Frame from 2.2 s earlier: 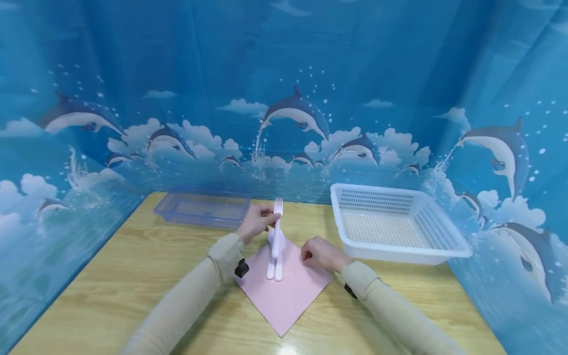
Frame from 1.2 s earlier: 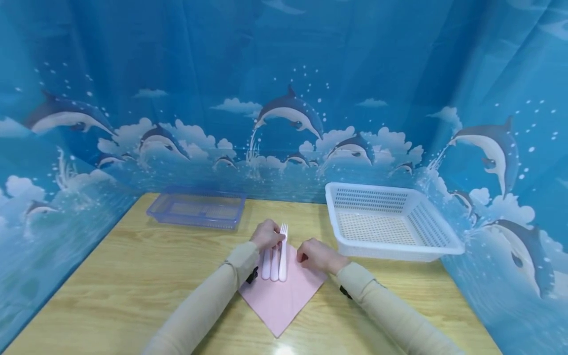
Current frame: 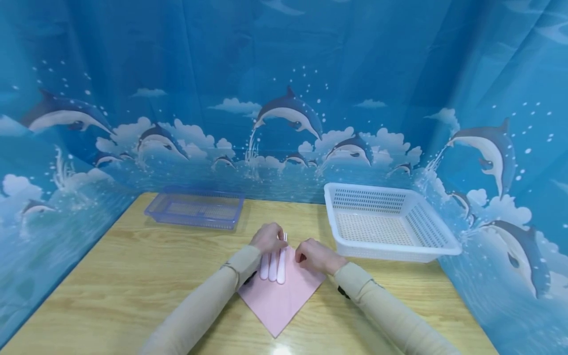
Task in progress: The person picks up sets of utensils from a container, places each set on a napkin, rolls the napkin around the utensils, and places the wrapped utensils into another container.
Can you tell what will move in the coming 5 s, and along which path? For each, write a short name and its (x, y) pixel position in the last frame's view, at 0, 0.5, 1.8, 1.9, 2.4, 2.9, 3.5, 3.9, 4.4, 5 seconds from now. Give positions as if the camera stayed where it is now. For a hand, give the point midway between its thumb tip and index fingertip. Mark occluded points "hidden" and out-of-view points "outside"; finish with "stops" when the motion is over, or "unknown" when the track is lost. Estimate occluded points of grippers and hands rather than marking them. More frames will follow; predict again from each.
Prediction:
pink cloth napkin: (279, 288) (279, 288) (279, 288) (279, 288) (279, 288) (277, 288) (276, 287) (275, 284) (274, 265) (274, 265)
left hand: (283, 245) (281, 250) (264, 259) (265, 263) (263, 284) (256, 302) (252, 293) (254, 285) (256, 276) (258, 261)
right hand: (298, 264) (297, 264) (296, 268) (296, 269) (295, 279) (296, 287) (289, 294) (287, 293) (292, 271) (282, 259)

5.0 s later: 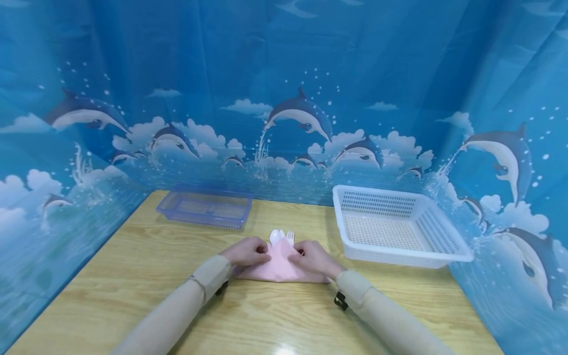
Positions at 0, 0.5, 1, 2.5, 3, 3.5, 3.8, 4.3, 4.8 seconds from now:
left hand: (266, 261) (264, 259) (268, 257) (268, 251) (288, 264) stops
right hand: (290, 260) (292, 257) (292, 257) (290, 252) (290, 252) (306, 264) (304, 265) (296, 264) (295, 252)

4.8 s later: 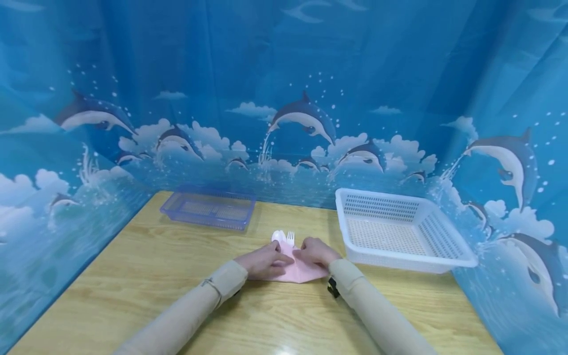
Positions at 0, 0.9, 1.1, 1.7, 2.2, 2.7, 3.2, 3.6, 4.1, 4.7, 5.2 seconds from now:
left hand: (288, 267) (288, 267) (287, 267) (287, 267) (287, 267) (287, 267) (287, 267) (287, 267) (288, 267) (282, 269) (275, 265)
right hand: (297, 255) (299, 258) (298, 260) (300, 271) (299, 264) (297, 263) (297, 264) (292, 261) (290, 258) (284, 254) (281, 258)

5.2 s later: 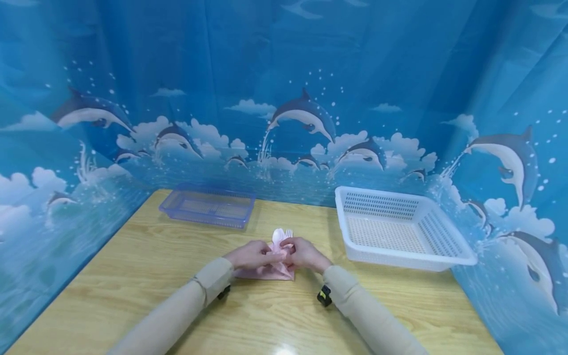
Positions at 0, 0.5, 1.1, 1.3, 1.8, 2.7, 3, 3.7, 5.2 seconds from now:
pink cloth napkin: (282, 266) (280, 265) (280, 265) (280, 265) (278, 265) (275, 265) (273, 266) stops
left hand: (275, 264) (270, 269) (269, 269) (268, 269) (267, 271) (264, 269) (263, 271) (265, 274) (263, 271)
right hand: (280, 256) (277, 252) (276, 251) (276, 252) (272, 255) (272, 255) (273, 255) (268, 261) (270, 265)

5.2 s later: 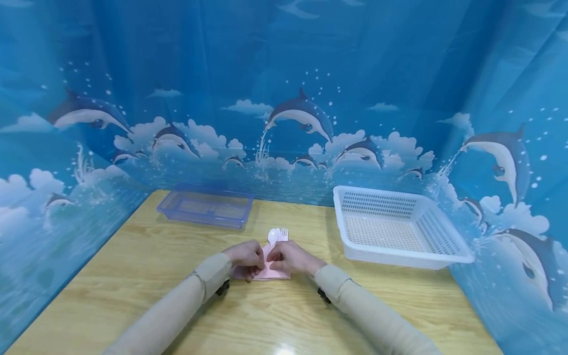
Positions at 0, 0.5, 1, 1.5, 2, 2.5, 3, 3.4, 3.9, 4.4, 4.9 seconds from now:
left hand: (261, 271) (261, 268) (262, 263) (264, 260) (263, 263) (261, 268) (261, 273) (258, 276) (254, 264) (256, 266) (273, 265)
right hand: (268, 265) (268, 265) (268, 262) (269, 261) (268, 261) (269, 260) (267, 263) (267, 264) (266, 266) (267, 266) (271, 254)

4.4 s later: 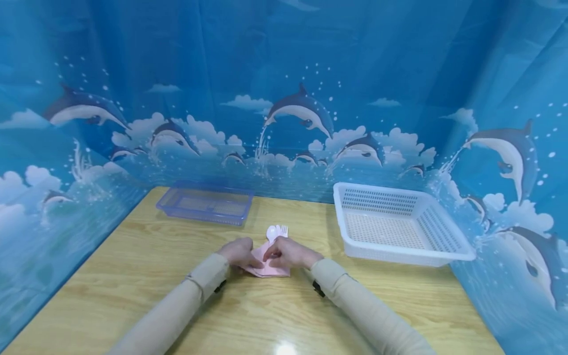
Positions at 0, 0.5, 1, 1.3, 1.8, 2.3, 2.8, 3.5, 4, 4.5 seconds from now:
pink cloth napkin: (268, 266) (276, 268) (279, 265) (280, 264) (280, 266) (283, 257) (280, 256) (275, 249) (276, 231) (273, 225)
white plastic fork: (284, 231) (284, 231) (284, 231) (285, 231) (285, 233) (285, 232) (283, 231) (284, 222) (284, 200) (276, 193)
white plastic spoon: (271, 233) (271, 233) (271, 233) (272, 233) (272, 234) (272, 233) (273, 232) (275, 220) (272, 201) (265, 194)
white plastic knife: (278, 230) (278, 230) (278, 230) (278, 230) (279, 231) (278, 230) (277, 228) (280, 217) (278, 197) (270, 188)
left hand: (255, 263) (272, 263) (273, 266) (274, 264) (280, 266) (277, 268) (276, 259) (279, 257) (283, 241) (282, 234)
right hand: (266, 264) (270, 252) (274, 251) (278, 255) (283, 257) (286, 270) (288, 274) (283, 268) (286, 251) (284, 250)

